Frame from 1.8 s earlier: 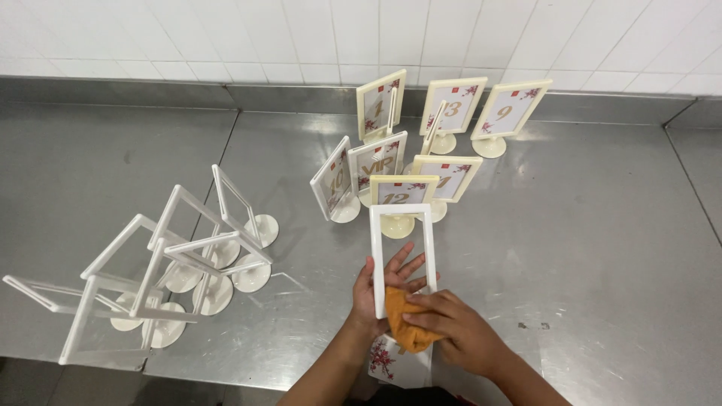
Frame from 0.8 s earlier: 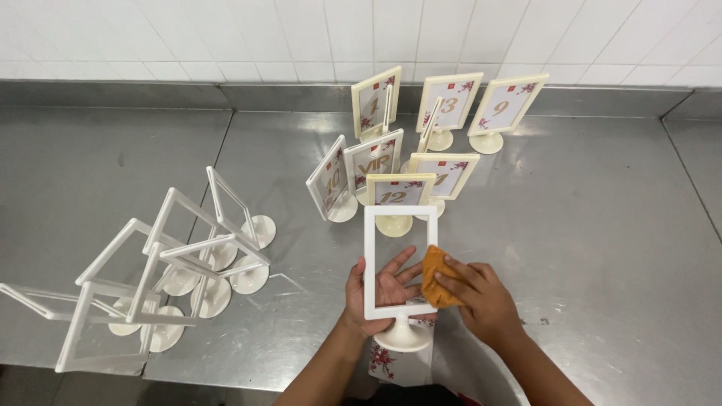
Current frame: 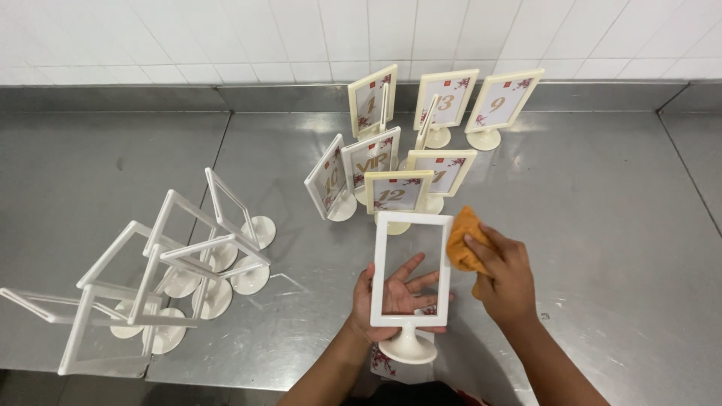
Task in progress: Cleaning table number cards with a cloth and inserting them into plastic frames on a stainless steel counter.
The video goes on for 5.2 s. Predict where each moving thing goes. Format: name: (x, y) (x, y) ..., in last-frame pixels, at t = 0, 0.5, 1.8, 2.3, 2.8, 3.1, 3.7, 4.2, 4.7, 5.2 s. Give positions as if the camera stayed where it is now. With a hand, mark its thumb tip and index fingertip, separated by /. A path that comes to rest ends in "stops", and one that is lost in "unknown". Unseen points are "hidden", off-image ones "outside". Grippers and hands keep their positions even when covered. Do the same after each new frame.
white plastic frame stand: (411, 276) (421, 285) (426, 282) (434, 296) (435, 281) (427, 258) (411, 258) (406, 259) (397, 257) (391, 253)
orange cloth: (466, 241) (436, 240) (416, 259) (428, 247) (418, 252) (415, 309) (388, 322) (399, 314) (421, 308) (421, 297)
left hand: (372, 265)/(423, 255) (394, 276)/(432, 260) (392, 257)/(438, 268) (401, 268)/(439, 271) (393, 254)/(438, 254) (389, 242)/(434, 240) (372, 238)/(422, 234) (368, 236)/(420, 238) (357, 235)/(412, 235) (351, 235)/(404, 231)
right hand: (487, 264)/(469, 239) (454, 261)/(434, 239) (433, 283)/(412, 256) (444, 268)/(427, 244) (439, 275)/(415, 248) (409, 324)/(391, 314) (399, 336)/(378, 322) (413, 326)/(393, 312) (439, 322)/(416, 314) (427, 322)/(415, 297)

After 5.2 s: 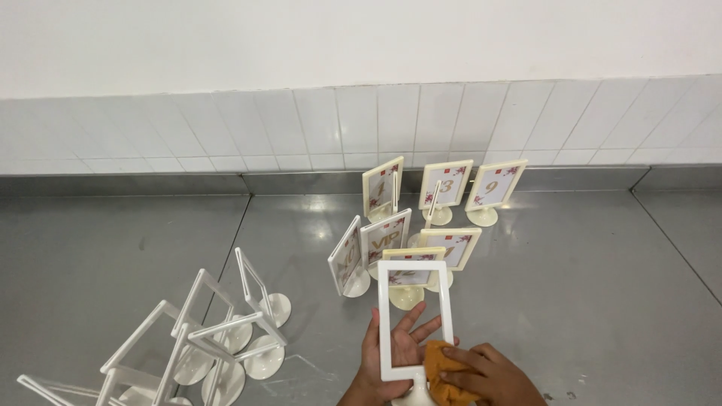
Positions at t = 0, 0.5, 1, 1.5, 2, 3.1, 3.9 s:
white plastic frame stand: (415, 326) (422, 340) (432, 355) (433, 361) (422, 349) (434, 324) (426, 344)
orange cloth: (447, 373) (453, 330) (466, 323) (453, 315) (452, 346) (517, 376) (506, 361)
left hand: (376, 309)/(426, 304) (379, 319)/(436, 318) (393, 331)/(450, 334) (397, 340)/(445, 336) (382, 329)/(434, 326) (378, 321)/(392, 309) (377, 325)/(433, 320)
right hand: (456, 401)/(441, 373) (474, 353)/(451, 328) (483, 345)/(466, 317) (471, 339)/(454, 310) (464, 370)/(451, 341) (466, 368)/(463, 337) (510, 383)/(504, 353)

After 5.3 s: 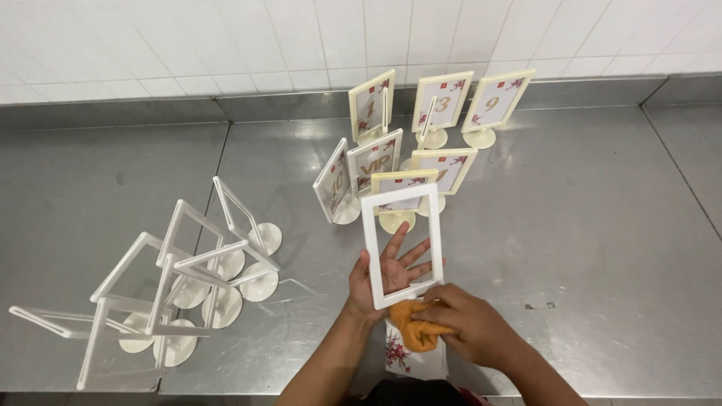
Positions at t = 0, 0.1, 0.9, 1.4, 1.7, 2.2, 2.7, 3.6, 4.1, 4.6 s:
white plastic frame stand: (405, 250) (406, 252) (411, 260) (407, 256) (412, 255) (416, 255) (415, 265) (400, 258) (422, 270) (422, 277)
orange cloth: (417, 325) (430, 319) (437, 306) (431, 301) (403, 314) (405, 315) (455, 244) (433, 274) (441, 239) (436, 239)
left hand: (364, 252)/(408, 224) (366, 251)/(410, 223) (377, 255)/(420, 240) (369, 247)/(416, 237) (372, 245)/(421, 237) (379, 246)/(424, 238) (376, 252)/(428, 244) (360, 249)/(415, 238) (398, 261)/(434, 254) (383, 261)/(431, 263)
right hand: (435, 328)/(414, 314) (447, 319)/(428, 309) (467, 315)/(436, 292) (446, 315)/(429, 304) (423, 327)/(399, 317) (422, 326)/(397, 309) (473, 267)/(458, 240) (447, 293)/(430, 273) (457, 262)/(446, 234) (454, 264)/(440, 233)

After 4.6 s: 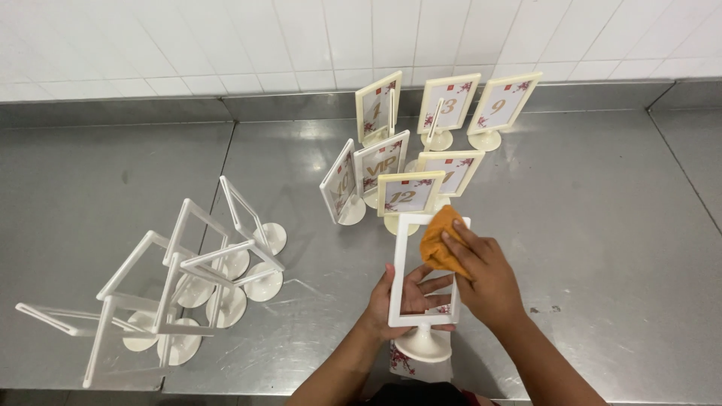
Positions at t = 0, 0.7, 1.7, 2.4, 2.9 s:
white plastic frame stand: (428, 279) (431, 280) (423, 271) (404, 268) (392, 261)
orange cloth: (442, 241) (456, 241) (406, 299) (402, 319) (483, 281)
left hand: (389, 262)/(437, 264) (399, 263)/(445, 262) (380, 251)/(432, 248) (365, 252)/(410, 240) (355, 254)/(400, 239)
right hand: (460, 266)/(446, 235) (473, 263)/(461, 233) (403, 316)/(389, 304) (423, 326)/(400, 325) (500, 300)/(490, 278)

